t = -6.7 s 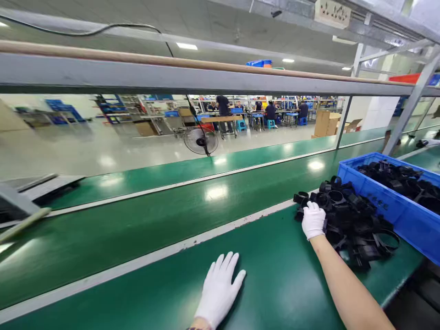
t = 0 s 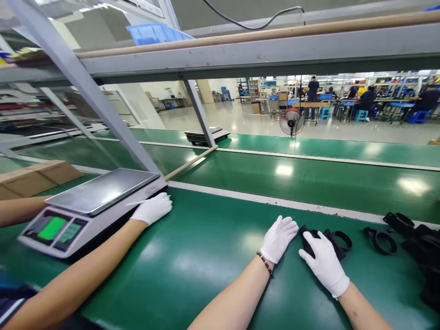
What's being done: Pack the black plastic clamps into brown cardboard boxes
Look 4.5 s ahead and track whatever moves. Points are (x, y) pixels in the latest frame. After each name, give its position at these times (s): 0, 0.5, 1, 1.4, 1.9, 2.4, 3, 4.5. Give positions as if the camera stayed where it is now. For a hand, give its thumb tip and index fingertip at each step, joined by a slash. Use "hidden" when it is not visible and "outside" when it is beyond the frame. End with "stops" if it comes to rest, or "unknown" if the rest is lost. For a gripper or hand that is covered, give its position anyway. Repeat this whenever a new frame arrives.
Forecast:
black plastic ring clamp: (311, 241) (310, 235) (311, 238) (312, 241) (312, 242) (312, 240) (310, 236) (270, 253)
small brown cardboard box: hidden (392, 185) (392, 185) (392, 185) (392, 185) (392, 185) (392, 185) (264, 266)
left hand: (280, 216)/(290, 219) (286, 217)/(295, 217) (289, 220)/(298, 223) (290, 223)/(299, 227) (290, 223)/(299, 228) (291, 224)/(299, 229) (300, 225)/(299, 211) (262, 273)/(247, 234)
right hand: (303, 250)/(303, 234) (300, 248)/(303, 231) (304, 247)/(304, 232) (303, 253)/(303, 238) (302, 254)/(304, 238) (305, 252)/(305, 237) (302, 248)/(303, 233) (266, 277)/(261, 254)

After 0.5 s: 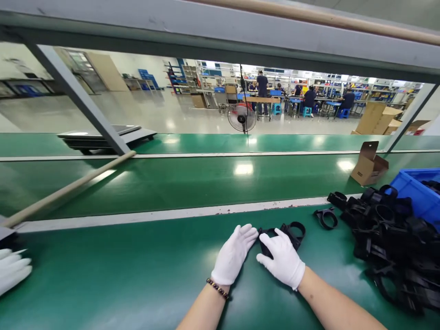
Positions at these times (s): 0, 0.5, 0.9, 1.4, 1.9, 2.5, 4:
black plastic ring clamp: (268, 239) (269, 243) (270, 245) (270, 246) (270, 244) (268, 240) (212, 289)
small brown cardboard box: (369, 167) (369, 167) (369, 167) (369, 167) (369, 167) (369, 167) outside
left hand: (240, 228)/(250, 225) (243, 231)/(253, 231) (244, 234)/(254, 236) (243, 235)/(255, 236) (244, 235)/(255, 237) (253, 235)/(251, 219) (202, 321)/(179, 273)
right hand: (258, 257)/(259, 237) (262, 255)/(261, 238) (262, 262)/(261, 245) (261, 264)/(261, 244) (263, 260)/(262, 243) (260, 257)/(260, 240) (209, 323)/(199, 295)

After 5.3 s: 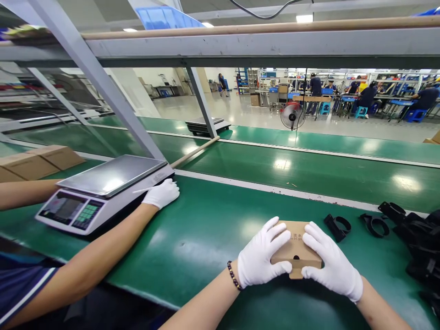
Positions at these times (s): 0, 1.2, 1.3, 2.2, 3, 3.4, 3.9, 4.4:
small brown cardboard box: (296, 248) (290, 237) (292, 239) (292, 245) (291, 242) (292, 239) (250, 232) (102, 166)
left hand: (289, 269)/(293, 237) (288, 264)/(292, 239) (287, 265)/(292, 244) (285, 247)/(274, 221) (285, 248)/(276, 222) (284, 246)/(274, 221) (278, 235)/(283, 231) (283, 226)/(282, 221)
right hand: (305, 272)/(304, 239) (303, 263)/(298, 241) (302, 268)/(299, 243) (328, 233)/(323, 240) (298, 269)/(294, 268) (302, 258)/(313, 234) (303, 254)/(297, 235) (329, 229)/(329, 218)

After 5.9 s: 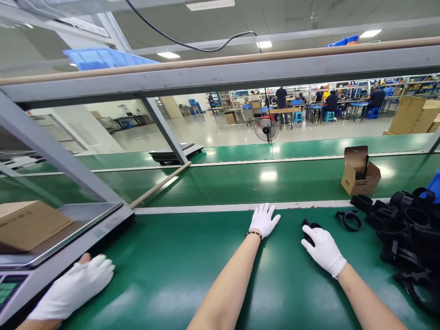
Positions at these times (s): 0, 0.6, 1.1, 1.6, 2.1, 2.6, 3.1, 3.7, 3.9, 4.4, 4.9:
black plastic ring clamp: (311, 230) (312, 227) (316, 222) (322, 218) (272, 259) (273, 268) (272, 265) hidden hidden hidden (277, 256)
small brown cardboard box: (360, 174) (360, 174) (343, 168) (313, 197) (222, 306) (232, 295) (244, 276) (239, 262) (245, 264) (249, 268) (250, 267)
left hand: (279, 216)/(274, 206) (286, 206)/(280, 194) (329, 188)/(325, 183) (289, 218)/(286, 223) (263, 261)/(250, 233) (252, 258)/(252, 235) (252, 259)/(254, 232) (278, 265)/(278, 234) (288, 254)/(295, 236) (285, 256)/(282, 271) (275, 260)/(249, 238)
right hand: (305, 239)/(304, 230) (303, 235)/(302, 225) (308, 225)/(309, 221) (323, 236)/(331, 219) (261, 289)/(259, 274) (297, 250)/(299, 228) (284, 263)/(294, 225) (281, 265)/(287, 224) (294, 254)/(289, 223) (286, 253)/(295, 224) (287, 254)/(297, 222)

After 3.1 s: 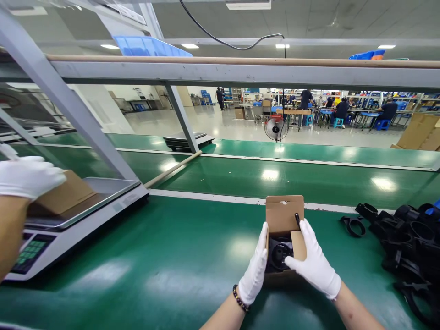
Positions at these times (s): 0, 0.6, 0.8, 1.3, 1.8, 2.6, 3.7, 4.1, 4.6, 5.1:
small brown cardboard box: (286, 247) (283, 237) (284, 241) (285, 244) (285, 243) (284, 251) (280, 247) (277, 245) (277, 250) (278, 250)
left hand: (265, 247)/(264, 223) (289, 255)/(291, 227) (299, 247)/(305, 231) (295, 249)/(289, 262) (283, 251)/(258, 229) (285, 274)/(284, 237) (275, 252)/(274, 233) (274, 250)/(274, 234) (276, 251)/(269, 229) (276, 252)/(268, 229)
right hand: (290, 256)/(301, 222) (288, 257)/(296, 220) (300, 249)/(297, 220) (294, 246)/(302, 222) (294, 247)/(305, 220) (296, 268)/(291, 249) (301, 264)/(298, 239) (304, 260)/(296, 247) (285, 265)/(289, 264) (305, 252)/(300, 251)

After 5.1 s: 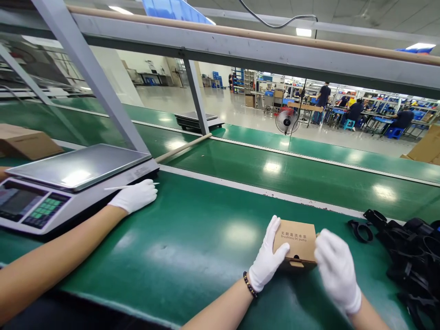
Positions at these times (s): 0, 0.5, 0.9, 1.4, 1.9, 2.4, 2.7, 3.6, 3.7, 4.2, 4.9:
black plastic ring clamp: (361, 231) (361, 231) (361, 231) (361, 231) (361, 231) (362, 218) (353, 222) (318, 221) stops
small brown cardboard box: (296, 243) (297, 239) (296, 233) (244, 226) (105, 149) (105, 149) (105, 149) (105, 149) (105, 149) (105, 149) hidden
left hand: (285, 244)/(278, 220) (285, 244)/(278, 220) (285, 241)/(277, 217) (266, 234)/(272, 225) (271, 216)/(266, 203) (304, 245)/(300, 230) (301, 241)/(300, 231) (300, 241)/(299, 232) (300, 241)/(299, 232) (300, 241)/(300, 232) (298, 238)/(299, 230)
right hand: (317, 248)/(311, 247) (299, 265)/(293, 256) (301, 248)/(313, 226) (271, 325)/outside (307, 231)/(302, 226) (344, 218)/(352, 212) (337, 220)/(342, 221) (313, 230)/(311, 223) stops

